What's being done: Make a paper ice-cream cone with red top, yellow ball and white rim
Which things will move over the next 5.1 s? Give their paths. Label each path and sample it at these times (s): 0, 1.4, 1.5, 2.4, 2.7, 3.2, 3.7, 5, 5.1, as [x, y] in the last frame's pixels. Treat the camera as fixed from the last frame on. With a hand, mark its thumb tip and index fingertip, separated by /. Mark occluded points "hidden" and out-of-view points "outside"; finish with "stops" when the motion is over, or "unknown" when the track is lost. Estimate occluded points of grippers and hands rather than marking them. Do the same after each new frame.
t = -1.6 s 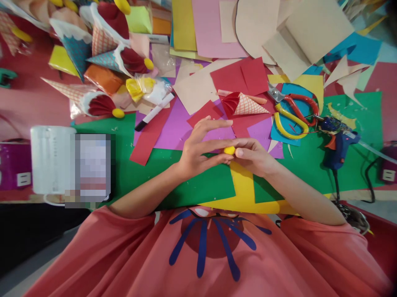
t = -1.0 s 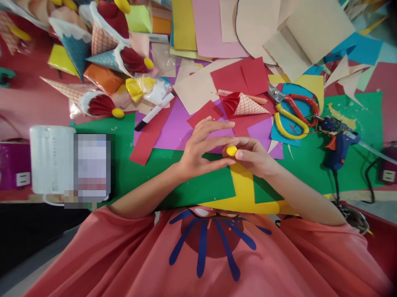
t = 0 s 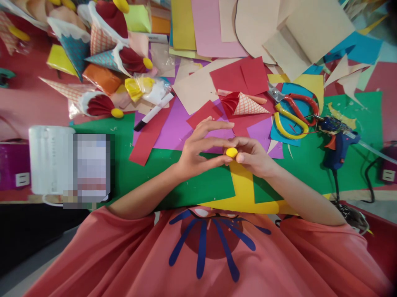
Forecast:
yellow clay ball: [231, 153] [229, 152] [229, 152] [229, 148] [210, 126] [209, 119] [210, 121] [216, 125] [215, 125]
checkered paper cone with red top: [243, 104] [243, 104] [243, 104] [243, 104] [243, 104] [248, 109] [247, 130] [242, 137] [242, 137]
left hand: [233, 160]/[235, 144] [234, 160]/[234, 146] [235, 162]/[235, 144] [232, 156]/[236, 140] [217, 131]/[214, 124] [208, 111]/[210, 117] [206, 109]/[214, 115] [216, 124]/[217, 120] [216, 125]/[217, 118]
right hand: [236, 156]/[227, 151] [235, 151]/[219, 153] [233, 151]/[220, 154] [236, 144]/[224, 151] [265, 109]/[256, 119] [237, 122]/[243, 97] [236, 144]/[244, 116] [232, 152]/[236, 120] [231, 153]/[236, 120]

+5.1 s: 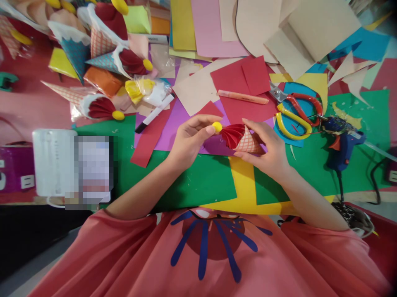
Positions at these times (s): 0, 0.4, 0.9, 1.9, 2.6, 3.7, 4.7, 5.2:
yellow clay ball: [216, 127] [217, 126] [222, 119] [225, 120] [226, 121] [228, 122] [218, 135] [217, 134]
left hand: [217, 127]/[218, 120] [212, 124]/[214, 116] [206, 125]/[222, 113] [216, 141]/[228, 111] [218, 146]/[231, 114] [222, 149]/[232, 115] [224, 141]/[226, 131] [223, 135]/[222, 131]
right hand: [232, 155]/[237, 121] [236, 150]/[234, 122] [240, 145]/[238, 124] [241, 142]/[241, 124] [241, 143]/[240, 125] [241, 142]/[239, 125] [229, 158]/[231, 126] [229, 157]/[233, 128]

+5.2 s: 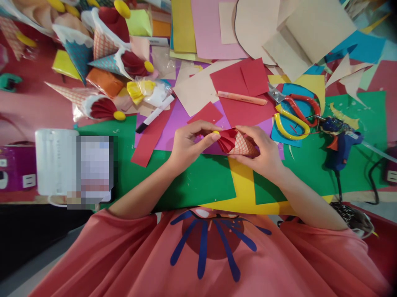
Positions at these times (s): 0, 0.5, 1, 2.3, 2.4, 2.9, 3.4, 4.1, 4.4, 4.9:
checkered paper cone with red top: [236, 143] [239, 142] [239, 144] [236, 157] stops
left hand: [222, 134]/[221, 131] [215, 132]/[222, 120] [211, 135]/[220, 118] [224, 144]/[226, 132] [220, 143]/[225, 124] [212, 131]/[225, 122] [209, 128]/[224, 116] [216, 136]/[231, 122] [219, 138]/[228, 133] [217, 138]/[224, 126]
right hand: [228, 157]/[232, 128] [231, 156]/[233, 129] [236, 155]/[232, 133] [242, 150]/[227, 164] [241, 155]/[228, 157] [239, 147]/[223, 161] [237, 152]/[224, 147] [238, 151]/[225, 146] [243, 146]/[225, 160] [242, 150]/[226, 154]

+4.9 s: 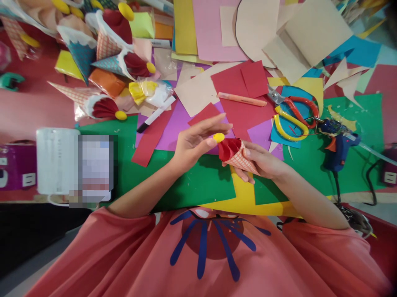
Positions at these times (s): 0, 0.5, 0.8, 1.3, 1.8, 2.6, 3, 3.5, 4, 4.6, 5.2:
yellow clay ball: [219, 137] [220, 134] [216, 135] [220, 129] [223, 128] [218, 140] [227, 127] [225, 128] [219, 134] [219, 134] [235, 105]
checkered paper cone with red top: [236, 155] [233, 151] [233, 149] [232, 147] [232, 148] [225, 160] [228, 154] [226, 153] [223, 158] [221, 158] [232, 131]
clear bag of yellow clay: [141, 91] [141, 91] [141, 91] [141, 91] [141, 91] [141, 91] [141, 91] [141, 91] [141, 91] [141, 91] [130, 85]
left hand: [218, 138]/[224, 126] [215, 129]/[220, 126] [211, 124]/[220, 124] [212, 127]/[219, 118] [218, 132]/[221, 121] [221, 131]/[218, 136] [209, 124]/[225, 111] [215, 130]/[231, 117] [224, 138]/[229, 130] [222, 137]/[227, 125] [172, 97]/[167, 88]
right hand: [242, 150]/[226, 154] [228, 161]/[227, 135] [233, 153]/[225, 135] [231, 156]/[224, 131] [229, 157]/[227, 134] [222, 172]/[215, 152] [227, 162]/[222, 141] [222, 163]/[222, 140] [220, 169]/[218, 142] [220, 170]/[215, 142] [227, 140]/[232, 120]

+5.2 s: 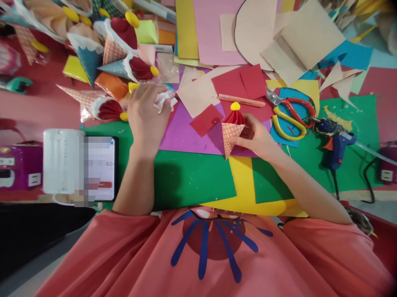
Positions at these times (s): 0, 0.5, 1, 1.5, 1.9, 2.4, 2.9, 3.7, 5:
yellow clay ball: [235, 106] [232, 103] [232, 100] [211, 88] stops
checkered paper cone with red top: [232, 131] [231, 127] [231, 122] [216, 108] stops
clear bag of white clay: [163, 99] [164, 96] [185, 105] [222, 132] [221, 135] [223, 138] [222, 134] [224, 135] [227, 142]
left hand: [174, 99]/[169, 90] [171, 102]/[165, 89] [187, 101]/[185, 93] [221, 139]/[219, 130] [226, 145]/[223, 127] [225, 146]/[225, 131] [222, 142]/[221, 129] [225, 142]/[222, 126] [223, 143]/[220, 142]
right hand: [227, 140]/[231, 120] [227, 133]/[233, 109] [231, 142]/[222, 140] [229, 140]/[234, 123] [230, 142]/[230, 129] [231, 138]/[238, 130] [230, 140]/[229, 132] [228, 147]/[227, 131] [227, 153]/[223, 134]

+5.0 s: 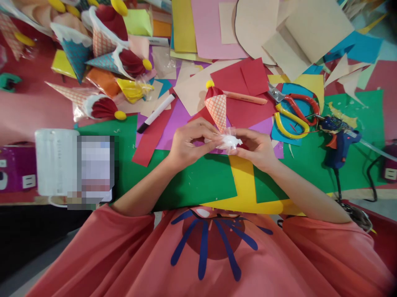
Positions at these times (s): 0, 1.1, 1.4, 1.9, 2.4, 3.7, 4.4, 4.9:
clear bag of white clay: [227, 142] [227, 142] [222, 139] [219, 143] [216, 133] [210, 126] [220, 136] [216, 130]
piece of white clay: hidden hidden hidden hidden [243, 132] [278, 115] [255, 137] [259, 133]
left hand: [224, 142]/[220, 141] [223, 146]/[220, 143] [227, 145]/[223, 130] [227, 145]/[222, 143] [222, 136]/[214, 129] [214, 124]/[209, 118] [225, 139]/[222, 131] [220, 133]/[217, 124]
right hand: [228, 153]/[223, 133] [226, 151]/[223, 136] [228, 147]/[224, 135] [224, 151]/[224, 139] [238, 133]/[238, 130] [300, 86]/[280, 113] [234, 138]/[235, 138] [239, 130]/[235, 125]

